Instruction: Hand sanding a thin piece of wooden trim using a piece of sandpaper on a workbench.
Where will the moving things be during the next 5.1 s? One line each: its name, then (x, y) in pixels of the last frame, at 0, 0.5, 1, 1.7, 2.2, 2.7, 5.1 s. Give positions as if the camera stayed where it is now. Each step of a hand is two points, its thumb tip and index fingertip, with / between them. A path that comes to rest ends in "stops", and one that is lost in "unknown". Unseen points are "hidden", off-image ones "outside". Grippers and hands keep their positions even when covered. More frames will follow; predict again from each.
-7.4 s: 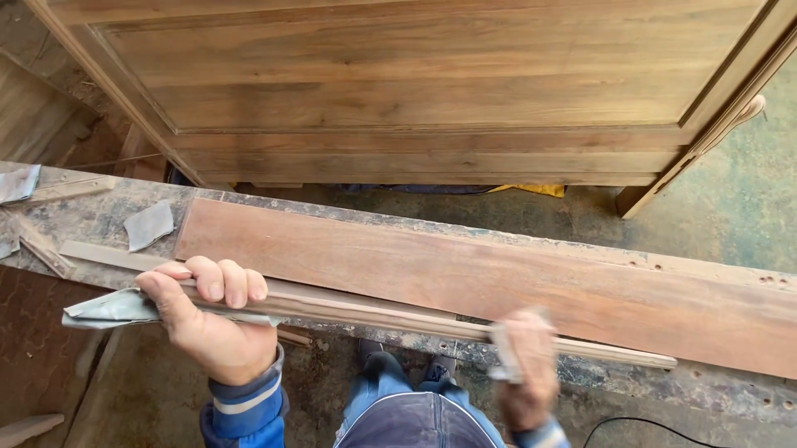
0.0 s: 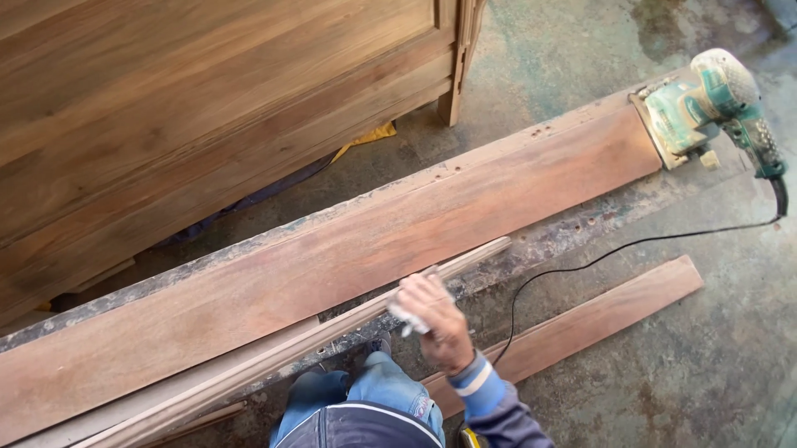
thin pinkish-brown wooden trim strip: hidden hidden hidden (203, 387) outside hidden hidden
dark gray sandpaper piece: (408, 312) (434, 291) (423, 310) (324, 347) (303, 369) outside hidden
right hand: (418, 302)/(406, 291) (448, 283)/(434, 273) (438, 296)/(423, 285) (337, 345)/(308, 332) (298, 365)/(284, 370) outside outside

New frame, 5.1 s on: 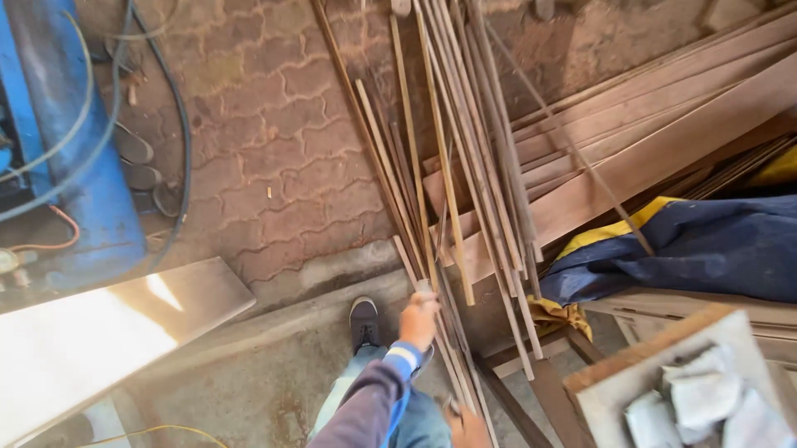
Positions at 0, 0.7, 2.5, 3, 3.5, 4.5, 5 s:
thin pale grooved wooden trim strip: (413, 156) (413, 116) (465, 188) (440, 331) outside outside outside
folded light blue-gray sandpaper: hidden (388, 292) (459, 337) (415, 333) (462, 421) outside outside
left hand: (431, 304)/(433, 300) (400, 280)/(403, 281) (478, 341)/(473, 340) (417, 313)/(447, 302) (494, 435)/(478, 436) outside outside
right hand: (453, 398)/(454, 392) (423, 261)/(426, 258) unknown

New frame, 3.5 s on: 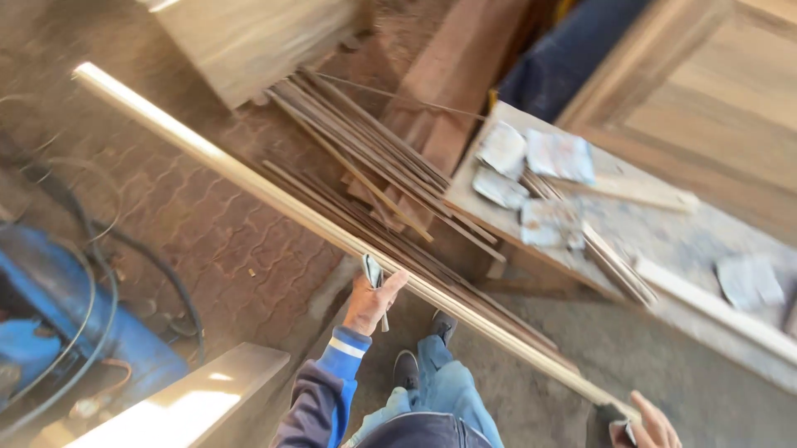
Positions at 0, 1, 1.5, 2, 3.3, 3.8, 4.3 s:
thin pale grooved wooden trim strip: (367, 255) outside outside outside outside outside outside
dark gray sandpaper piece: (610, 423) outside hidden hidden outside outside outside
folded light blue-gray sandpaper: (375, 280) (650, 392) outside outside outside outside outside
left hand: (406, 275)/(395, 283) (684, 390)/(664, 395) outside outside outside outside outside
right hand: (627, 422)/(633, 425) outside unknown

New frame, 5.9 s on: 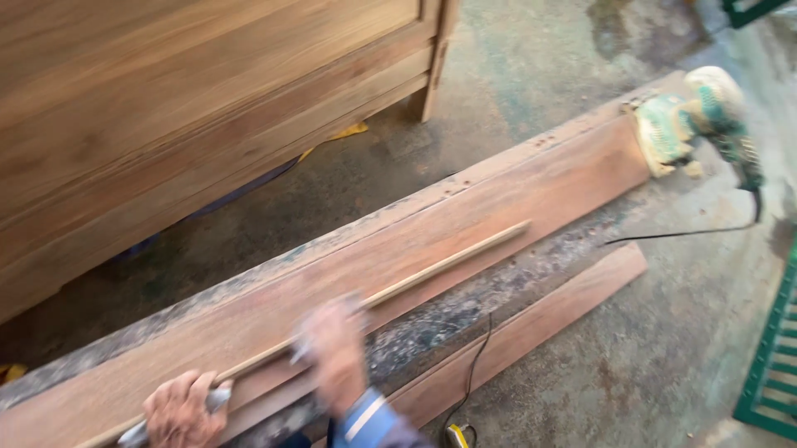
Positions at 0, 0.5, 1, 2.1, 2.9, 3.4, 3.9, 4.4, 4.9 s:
dark gray sandpaper piece: (326, 326) (434, 276) (423, 280) (347, 320) (442, 272) (452, 273) (430, 271) (450, 269) (470, 265)
folded light blue-gray sandpaper: (181, 413) (203, 402) (222, 393) (188, 407) (198, 408) (206, 402) (215, 397) (210, 398) (202, 398)
right hand: (332, 342)/(323, 317) (421, 290)/(435, 270) (434, 280)/(444, 260) (370, 320)/(356, 304) (412, 284)/(403, 272) (422, 289)/(416, 268) (404, 291)/(397, 272) (427, 281)/(433, 261) (449, 271)/(454, 256)

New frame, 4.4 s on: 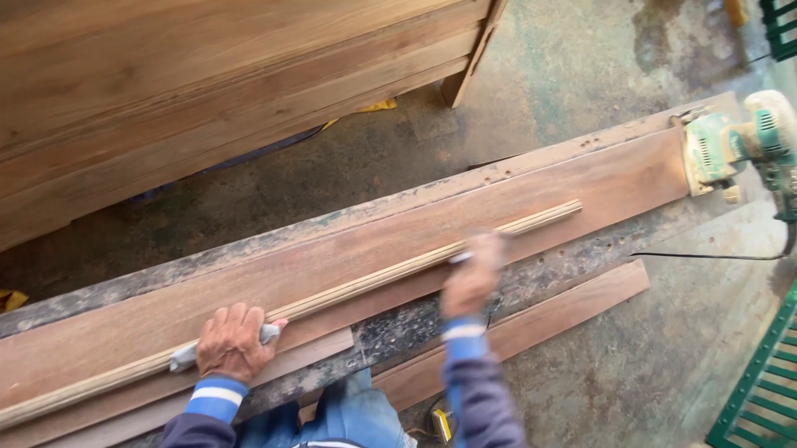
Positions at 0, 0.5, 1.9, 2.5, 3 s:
thin pale grooved wooden trim strip: (286, 315) (282, 314) (278, 322) (278, 330) (274, 322)
dark gray sandpaper piece: (479, 249) (497, 249) (494, 250) (414, 270) (468, 246)
left hand: (283, 323)/(256, 327) (279, 318)/(250, 328) (292, 327)/(261, 332) (291, 334)/(261, 336) (265, 334)/(254, 327)
right hand: (455, 258)/(463, 239) (475, 252)/(482, 238) (464, 265)/(457, 245) (402, 286)/(399, 264) (451, 252)/(449, 236)

